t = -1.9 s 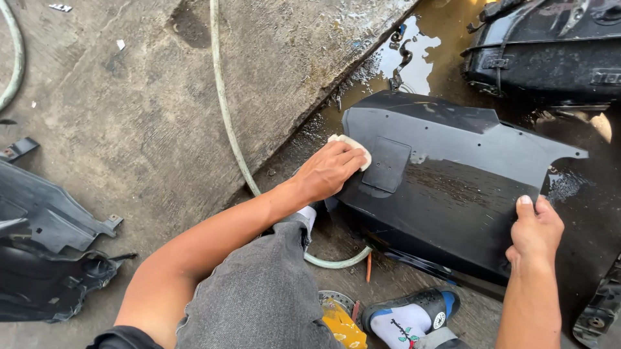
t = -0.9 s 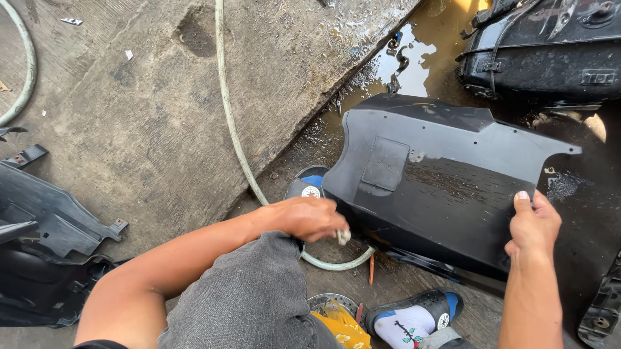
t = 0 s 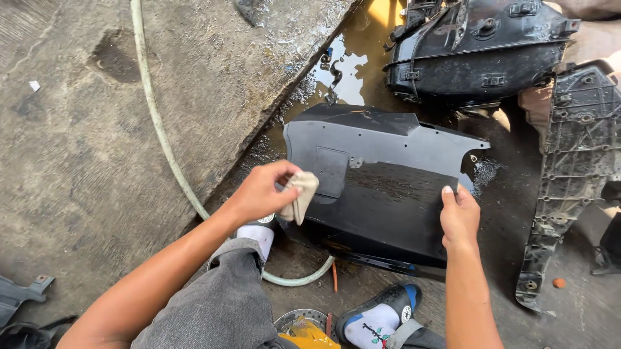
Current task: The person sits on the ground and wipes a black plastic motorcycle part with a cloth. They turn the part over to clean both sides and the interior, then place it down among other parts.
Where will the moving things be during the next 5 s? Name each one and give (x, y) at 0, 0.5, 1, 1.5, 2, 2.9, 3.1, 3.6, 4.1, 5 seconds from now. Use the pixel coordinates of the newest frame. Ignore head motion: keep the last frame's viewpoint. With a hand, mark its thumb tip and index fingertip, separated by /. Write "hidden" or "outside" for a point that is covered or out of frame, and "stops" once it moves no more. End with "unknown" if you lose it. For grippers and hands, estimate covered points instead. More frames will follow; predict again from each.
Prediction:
black plastic motorcycle body panel: (380, 189) (391, 185) (385, 183) (385, 181) (386, 180) (387, 205) (388, 205) (378, 198) (377, 204) (380, 203)
beige wiping cloth: (301, 194) (343, 158) (302, 196) (313, 215) (350, 229) (368, 192) (361, 184) (356, 178) (355, 181) (364, 185)
left hand: (299, 195)/(301, 177) (326, 154)/(327, 154) (293, 191)/(289, 179) (292, 190)/(287, 180) (293, 191)/(288, 181) (297, 195)/(287, 182) (298, 197)/(287, 182) (330, 209)/(335, 147) (324, 207)/(342, 154) (327, 214)/(345, 146)
right hand: (447, 188)/(452, 181) (319, 176)/(346, 134) (319, 199)/(296, 185) (335, 211)/(307, 206) (371, 219)/(345, 220) (382, 182)/(362, 191) (381, 174)/(358, 180) (372, 165)/(354, 173) (369, 177)/(357, 177) (364, 179)/(359, 184)

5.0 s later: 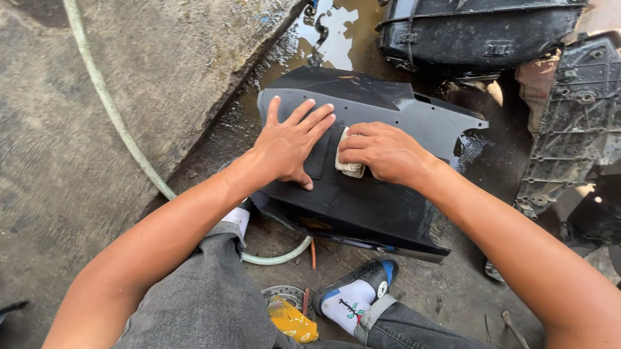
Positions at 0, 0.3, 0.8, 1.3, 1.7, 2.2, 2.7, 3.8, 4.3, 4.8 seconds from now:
black plastic motorcycle body panel: (364, 179) (365, 185) (364, 165) (368, 163) (369, 163) (371, 162) (370, 173) (367, 168) (371, 176) (378, 176)
beige wiping cloth: (348, 160) (367, 163) (394, 169) (426, 176) (448, 184) (485, 207) (367, 144) (365, 130) (360, 139) (345, 167)
left hand: (308, 190)/(328, 116) (310, 190)/(330, 118) (314, 189)/(333, 118) (316, 189)/(335, 118) (317, 188)/(337, 118) (319, 188)/(336, 119) (318, 190)/(323, 111) (310, 187)/(322, 156) (312, 189)/(321, 158) (312, 179)/(331, 136)
right hand: (348, 154)/(343, 158) (366, 158)/(361, 164) (393, 161)/(388, 168) (435, 164)/(421, 176) (462, 175)/(442, 185) (501, 194)/(480, 201) (387, 144)/(367, 131) (386, 115)/(352, 126) (386, 134)/(355, 130) (370, 172)/(344, 158)

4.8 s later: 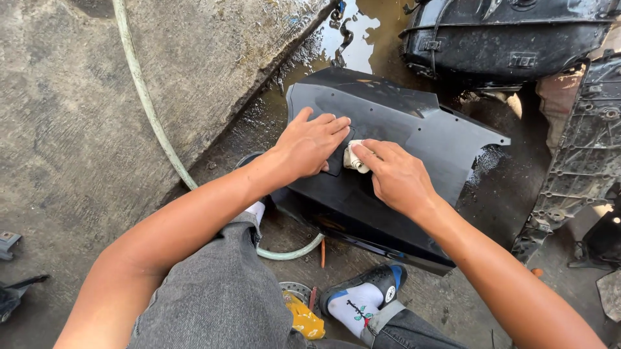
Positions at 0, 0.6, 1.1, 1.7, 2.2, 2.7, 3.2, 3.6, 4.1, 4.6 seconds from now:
black plastic motorcycle body panel: (388, 170) (384, 166) (385, 167) (385, 156) (381, 156) (379, 157) (378, 163) (382, 163) (372, 156) (371, 154)
beige wiping cloth: (356, 158) (364, 179) (368, 228) (374, 216) (420, 235) (445, 246) (465, 226) (364, 169) (361, 163) (389, 178)
left hand: (321, 170)/(344, 127) (322, 170)/(345, 127) (323, 169)/(346, 126) (320, 182)/(350, 122) (325, 181)/(353, 123) (325, 180)/(351, 123) (321, 182)/(349, 125) (317, 181)/(345, 124) stops
right hand: (381, 164)/(355, 149) (390, 178)/(359, 168) (387, 217)/(359, 219) (374, 216)/(362, 215) (423, 235)/(406, 234) (450, 243)/(430, 246) (486, 225)/(461, 211) (371, 178)/(364, 135) (345, 179)/(343, 163) (378, 188)/(376, 172)

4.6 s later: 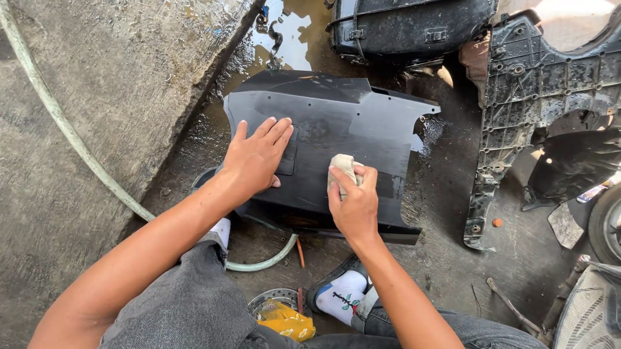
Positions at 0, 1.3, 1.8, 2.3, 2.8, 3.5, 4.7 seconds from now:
black plastic motorcycle body panel: (325, 151) (328, 154) (322, 144) (294, 215) (351, 227) (311, 131) (325, 131)
beige wiping cloth: (343, 171) (361, 170) (399, 163) (387, 145) (427, 148) (284, 112) (264, 160)
left hand: (275, 188)/(289, 127) (282, 184)/(297, 126) (282, 172)/(288, 113) (328, 153)/(331, 105) (482, 170)/(480, 169) (212, 112)/(209, 103) (229, 130)/(227, 118)
right hand: (335, 182)/(330, 167) (346, 183)/(342, 171) (394, 177)/(393, 162) (379, 165)/(389, 111) (410, 160)/(403, 108) (290, 128)/(285, 97) (281, 176)/(257, 180)

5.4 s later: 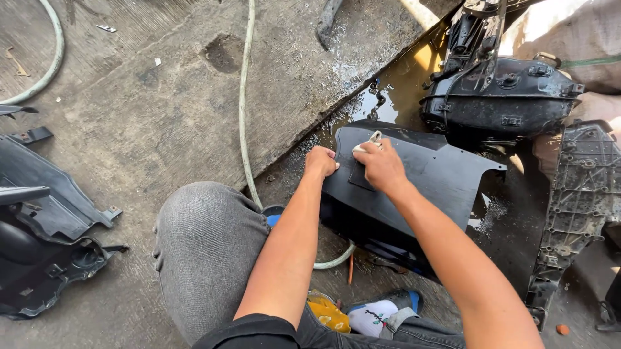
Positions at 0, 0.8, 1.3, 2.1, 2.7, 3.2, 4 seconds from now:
black plastic motorcycle body panel: (408, 194) (399, 194) (413, 182) (452, 197) (474, 193) (548, 110) (535, 126)
beige wiping cloth: (369, 143) (431, 198) (481, 202) (526, 166) outside (523, 189) (469, 216)
left hand: (336, 167)/(335, 159) (334, 165)/(332, 156) (353, 150)/(344, 150) (372, 190)/(370, 179) (385, 201)/(384, 185) (449, 113)/(432, 115) (424, 138)/(419, 134)
right hand: (367, 161)/(355, 156) (444, 208)/(426, 200) (495, 203)/(493, 197) (542, 159)/(530, 160) outside (488, 201)/(511, 185) (461, 243)/(452, 215)

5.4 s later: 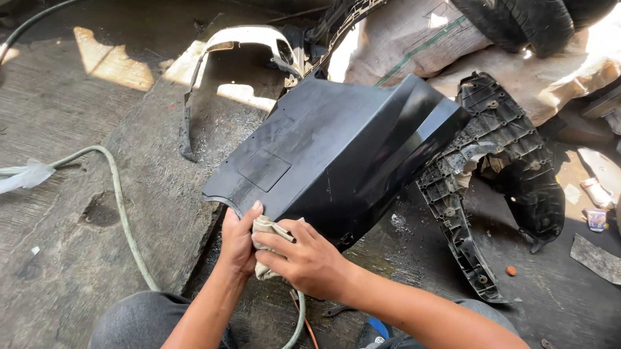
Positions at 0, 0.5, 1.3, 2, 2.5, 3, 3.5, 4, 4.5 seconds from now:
black plastic motorcycle body panel: (335, 157) (333, 159) (329, 163) (325, 166) (319, 172) (315, 179) (312, 184) (321, 187) (308, 175)
beige wiping cloth: (270, 242) (289, 229) (292, 224) (330, 190) (369, 159) (401, 138) (422, 128) (502, 122) (428, 120)
left hand: (256, 207)/(251, 206) (257, 210)/(251, 195) (258, 203)/(246, 200) (256, 203)/(242, 201) (254, 212)/(246, 194) (247, 216)/(241, 194) (244, 217)/(237, 193) (237, 215)/(236, 195) (244, 217)/(237, 190)
right hand: (273, 260)/(262, 252) (297, 244)/(276, 232) (285, 250)/(274, 230) (325, 203)/(319, 188) (370, 175)/(365, 157) (402, 153)/(400, 133) (423, 138)/(424, 120) (511, 119)/(512, 109) (416, 137)/(418, 121)

